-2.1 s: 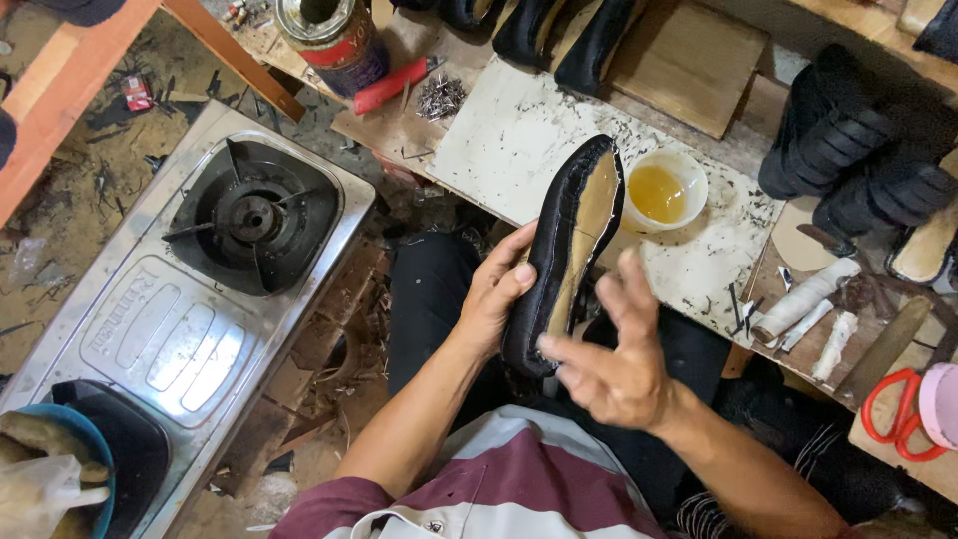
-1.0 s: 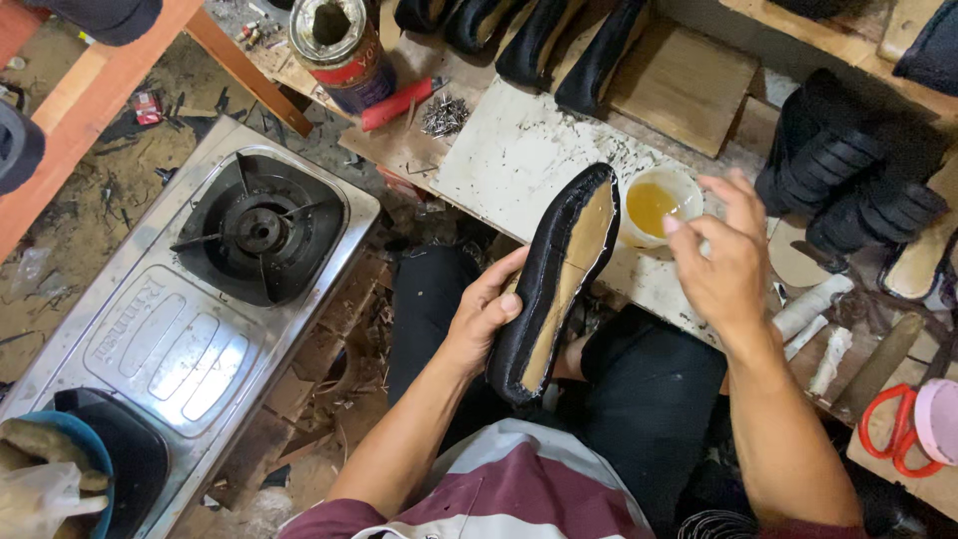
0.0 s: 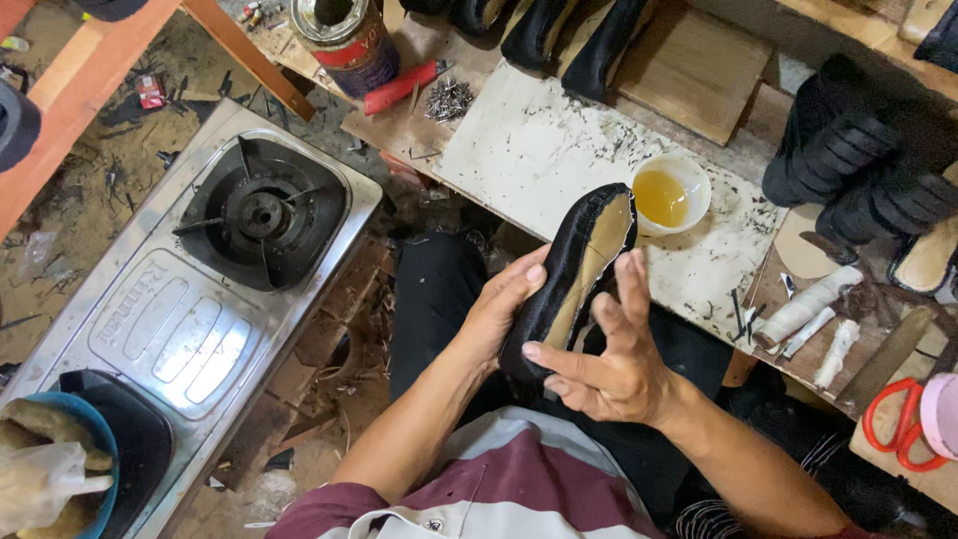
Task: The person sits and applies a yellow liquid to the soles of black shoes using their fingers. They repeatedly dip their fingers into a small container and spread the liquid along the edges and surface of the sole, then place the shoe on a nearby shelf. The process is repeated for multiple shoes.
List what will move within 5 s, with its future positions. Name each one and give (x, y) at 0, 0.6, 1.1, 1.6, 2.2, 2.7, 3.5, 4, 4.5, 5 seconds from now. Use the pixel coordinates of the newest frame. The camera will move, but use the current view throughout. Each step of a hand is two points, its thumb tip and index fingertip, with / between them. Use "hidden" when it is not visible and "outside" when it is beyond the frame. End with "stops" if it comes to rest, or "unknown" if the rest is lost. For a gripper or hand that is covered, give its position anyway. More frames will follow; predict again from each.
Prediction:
black shoe with tan sole: (570, 280) (572, 281) (569, 270) (578, 297) (514, 232) (502, 302) (530, 311) (537, 315) (525, 306) (531, 308)
left hand: (539, 269)/(564, 246) (537, 265)/(569, 245) (530, 281)/(551, 235) (538, 313)/(565, 257) (492, 281)/(492, 214) (458, 260)/(533, 259) (508, 288)/(552, 248) (516, 290)/(556, 252) (498, 282)/(542, 242) (505, 284)/(549, 244)
right hand: (548, 384)/(528, 355) (551, 397)/(532, 365) (558, 385)/(540, 354) (592, 326)/(578, 296) (552, 376)/(617, 272) (624, 233)/(647, 198) (612, 262)/(603, 228) (606, 262)/(603, 231) (649, 231)/(658, 219) (622, 264)/(617, 238)

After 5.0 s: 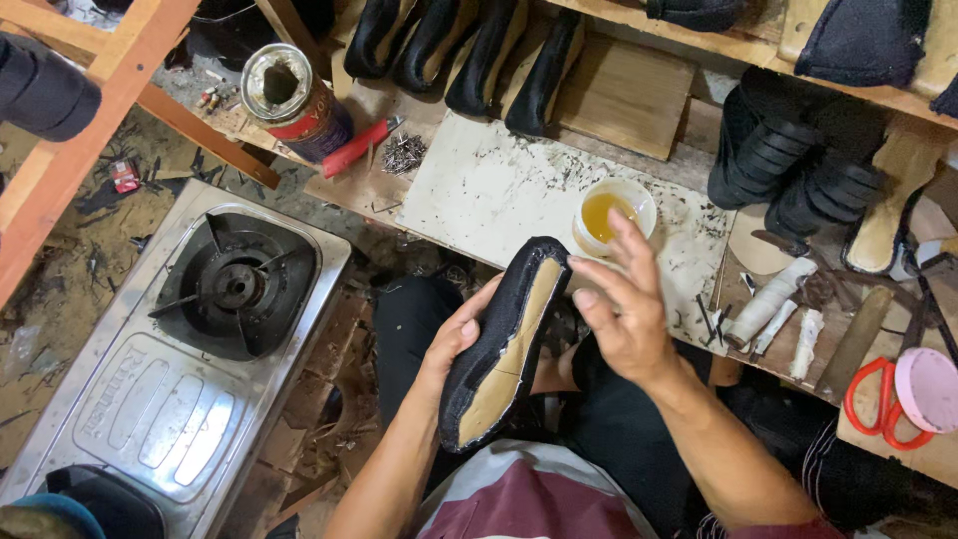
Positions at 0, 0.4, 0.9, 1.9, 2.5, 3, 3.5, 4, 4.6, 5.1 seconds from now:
black shoe with tan sole: (504, 343) (511, 346) (504, 340) (512, 348) (496, 326) (498, 322) (521, 322) (521, 319) (522, 319) (502, 316)
left hand: (473, 325)/(516, 278) (484, 330)/(518, 285) (475, 317)/(506, 276) (481, 334)/(516, 284) (460, 309)/(487, 267) (464, 319)/(476, 261) (488, 327)/(497, 266) (489, 324)/(496, 262) (493, 325)/(497, 267) (464, 316)/(483, 262)
right hand: (583, 288)/(577, 264) (562, 293)/(549, 266) (584, 249)/(593, 227) (554, 314)/(536, 285) (566, 284)/(563, 262) (606, 241)/(614, 250) (541, 330)/(526, 299) (535, 353)/(519, 327) (533, 377)/(517, 353) (584, 271)/(589, 245)

